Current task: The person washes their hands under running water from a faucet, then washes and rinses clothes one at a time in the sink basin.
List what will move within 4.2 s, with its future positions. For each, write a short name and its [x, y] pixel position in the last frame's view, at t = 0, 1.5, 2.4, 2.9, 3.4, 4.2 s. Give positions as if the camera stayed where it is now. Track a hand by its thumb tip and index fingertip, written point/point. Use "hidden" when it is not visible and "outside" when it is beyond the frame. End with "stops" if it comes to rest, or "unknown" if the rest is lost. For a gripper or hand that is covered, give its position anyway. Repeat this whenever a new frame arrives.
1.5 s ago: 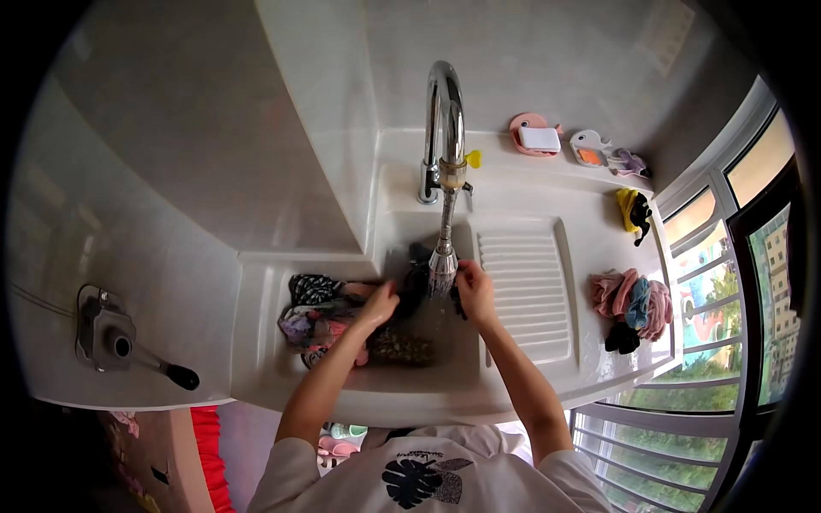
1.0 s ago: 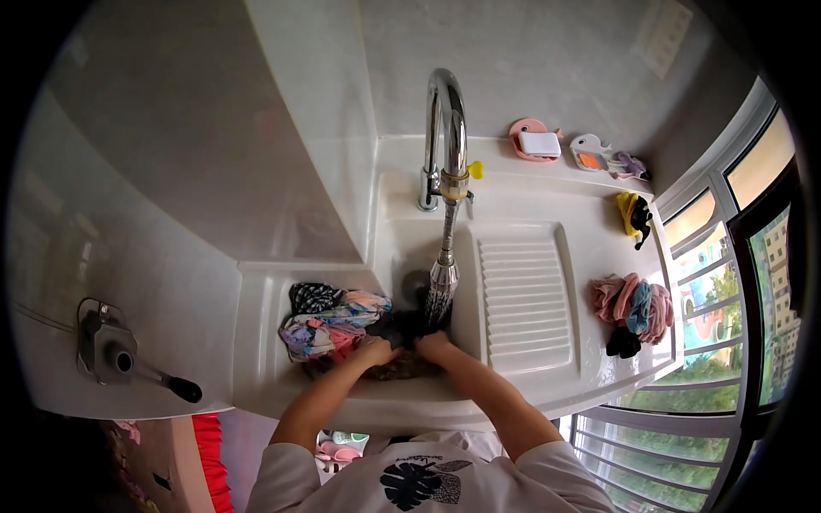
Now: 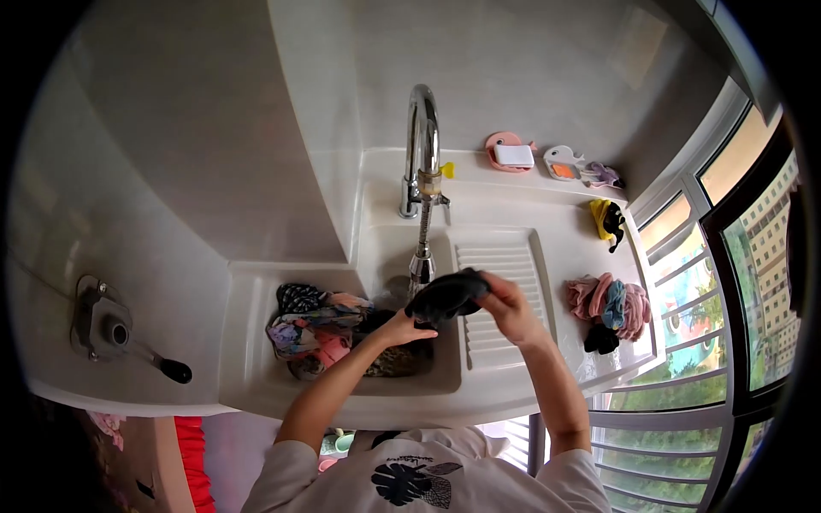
black garment: [445, 298] [392, 317] [387, 312] [393, 313] [393, 313] [396, 287]
left hand: [434, 334]/[437, 307] [382, 317]/[380, 314] [379, 292]/[392, 293] [385, 313]/[379, 304] [372, 307]/[385, 308] [392, 290]/[412, 288]
right hand: [474, 291]/[461, 284] [405, 310]/[407, 297] [383, 291]/[394, 282] [408, 315]/[412, 306] [404, 306]/[397, 299] [384, 295]/[399, 293]

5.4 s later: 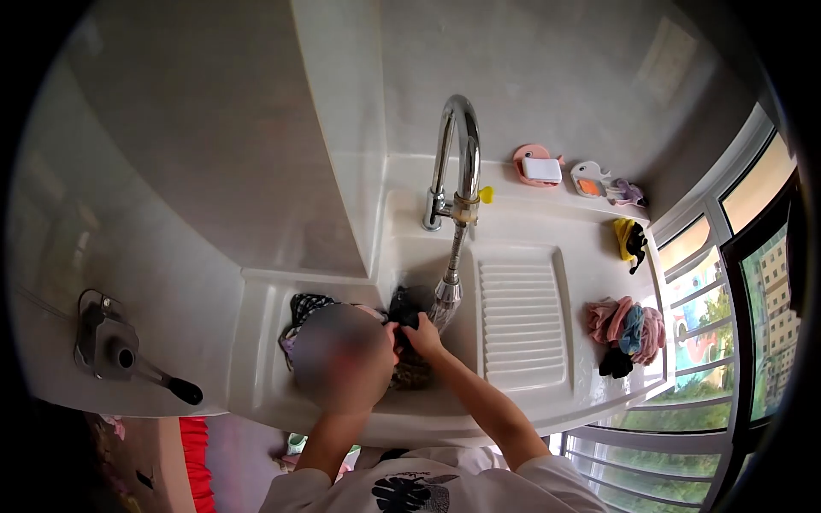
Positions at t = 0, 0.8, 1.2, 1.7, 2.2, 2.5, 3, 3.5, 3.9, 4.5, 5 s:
black garment: [407, 313] [414, 318] [412, 315] [413, 310] [415, 310] [447, 330] [454, 338] [441, 324] [433, 328] [422, 316] [441, 347]
left hand: [391, 325]/[395, 323] [406, 295]/[434, 294] [415, 290]/[433, 298] [407, 343]/[395, 314] [410, 318]/[406, 321] [429, 308]/[444, 318] [461, 347]/[470, 347] [435, 327]/[436, 319] [408, 303]/[418, 303] [426, 292]/[429, 290] [436, 294]/[450, 297]
right hand: [410, 331]/[418, 319] [395, 355]/[404, 336] [397, 331]/[413, 321] [427, 331]/[431, 324] [423, 319]/[430, 313] [442, 334]/[440, 318] [459, 309]/[445, 323] [471, 297]/[452, 292] [451, 311]/[447, 303] [408, 331]/[422, 324] [437, 299]/[446, 295]

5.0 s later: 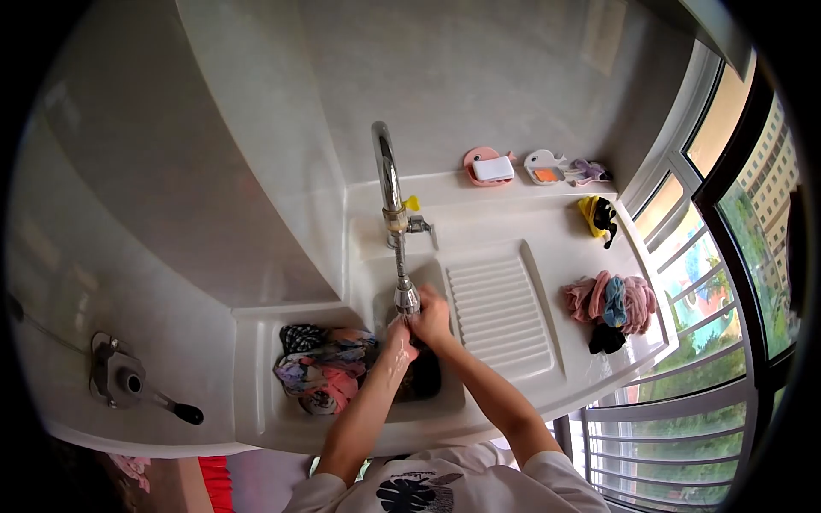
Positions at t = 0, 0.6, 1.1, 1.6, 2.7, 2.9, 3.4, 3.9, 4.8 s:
black garment: [418, 353] [407, 335] [418, 341] [429, 305] [415, 330] [433, 305] [414, 337] [392, 336] [431, 323]
left hand: [406, 305]/[421, 305] [403, 303]/[420, 300] [399, 319]/[406, 314] [399, 324]/[413, 330] [405, 311]/[415, 313] [392, 320]/[397, 317] [404, 309]/[418, 306] [398, 306]/[414, 304] [418, 319]/[414, 312]
right hand: [403, 307]/[411, 302] [387, 324]/[399, 318] [413, 332]/[420, 307] [463, 285]/[462, 280] [415, 304]/[427, 299] [457, 284]/[457, 285] [405, 297]/[418, 294] [380, 333]/[392, 326] [428, 332]/[437, 327]

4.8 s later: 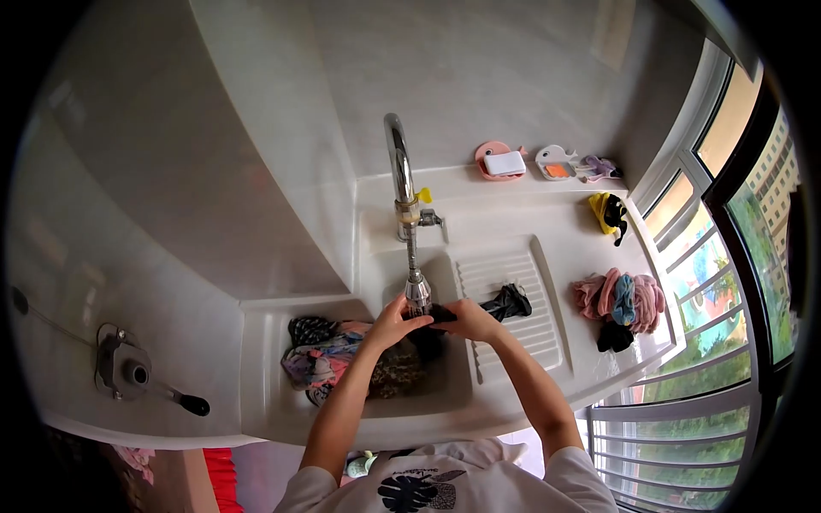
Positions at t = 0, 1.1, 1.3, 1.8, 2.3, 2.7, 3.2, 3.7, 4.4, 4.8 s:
black garment: [441, 317] [457, 323] [468, 323] [463, 321] [440, 319] [443, 319] [439, 309] [456, 306] [469, 328] [468, 324]
left hand: [428, 312]/[424, 306] [413, 305]/[425, 303] [420, 300]/[434, 300] [408, 303]/[422, 305] [411, 304]/[413, 301] [434, 337]/[434, 325] [373, 330]/[393, 327] [409, 303]/[438, 298] [415, 306]/[431, 301] [414, 308]/[431, 303]
right hand: [438, 326]/[447, 321] [398, 335]/[409, 325] [416, 302]/[430, 303] [399, 339]/[411, 333] [432, 328]/[437, 305] [435, 302]/[434, 299] [460, 283]/[462, 279] [478, 281]/[489, 266] [413, 333]/[417, 318] [412, 319]/[423, 310]

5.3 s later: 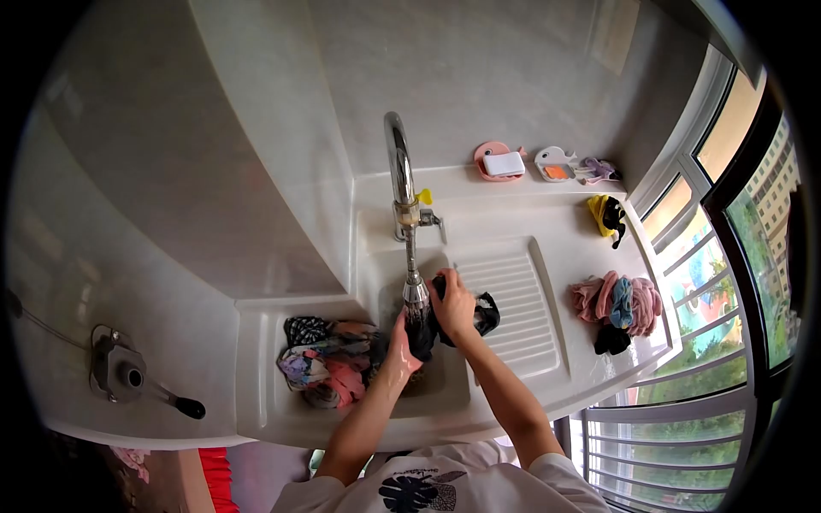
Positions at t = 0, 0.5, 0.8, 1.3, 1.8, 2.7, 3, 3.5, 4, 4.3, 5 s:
black garment: [431, 324] [455, 328] [418, 324] [433, 303] [434, 318] [465, 307] [518, 296] [523, 300] [528, 297] [597, 255] [548, 270]
left hand: [406, 310]/[424, 315] [406, 304]/[423, 306] [383, 288]/[393, 292] [378, 303]/[385, 303] [449, 357]/[439, 309] [450, 331]/[459, 326] [486, 300]/[486, 277] [505, 322]/[496, 317] [532, 330]/[548, 303] [573, 298]/[575, 225] [539, 268]/[539, 260]
right hand: [428, 288]/[439, 277] [396, 333]/[406, 321] [421, 316]/[433, 281] [461, 304]/[460, 287] [416, 320]/[438, 302] [512, 259]/[510, 257] [562, 277]/[566, 269] [527, 358]/[523, 347] [551, 329]/[554, 317] [649, 223]/[639, 221] [621, 292]/[617, 294]

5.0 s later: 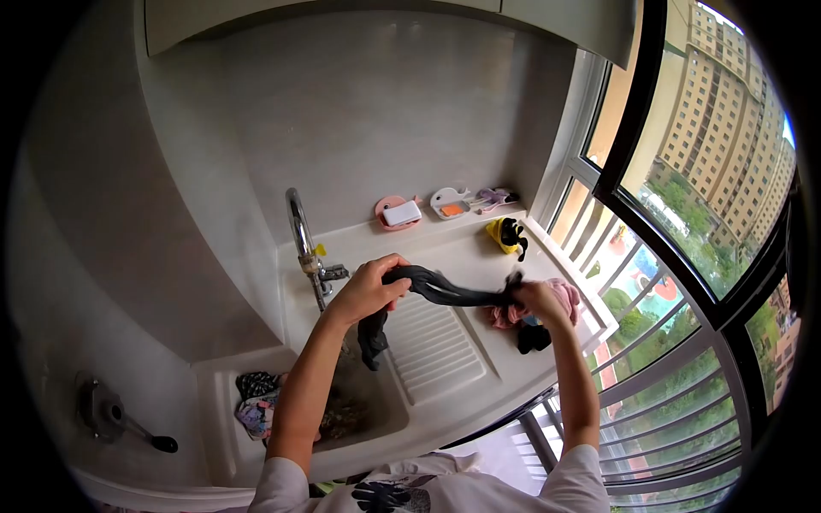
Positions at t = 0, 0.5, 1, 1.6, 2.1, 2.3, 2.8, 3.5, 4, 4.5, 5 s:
black garment: [434, 287] [378, 350] [357, 363] [329, 353] [333, 353] [346, 364] [334, 355] [347, 364] [349, 355] [332, 373] [354, 363]
left hand: [411, 283]/[411, 278] [366, 341]/[373, 325] [346, 356]/[380, 362] [328, 344]/[343, 337] [329, 341]/[343, 337] [335, 348]/[349, 344] [331, 337]/[347, 338] [336, 345]/[353, 341] [340, 334]/[352, 327] [340, 346]/[351, 345] [348, 345]/[354, 346]
right hand: [516, 291]/[515, 295] [387, 334]/[381, 317] [349, 363]/[358, 354] [326, 359]/[329, 345] [328, 353]/[336, 344] [344, 336]/[350, 325] [329, 358]/[336, 345] [340, 343]/[346, 331] [338, 334]/[347, 327] [328, 371]/[334, 360] [355, 353]/[365, 350]

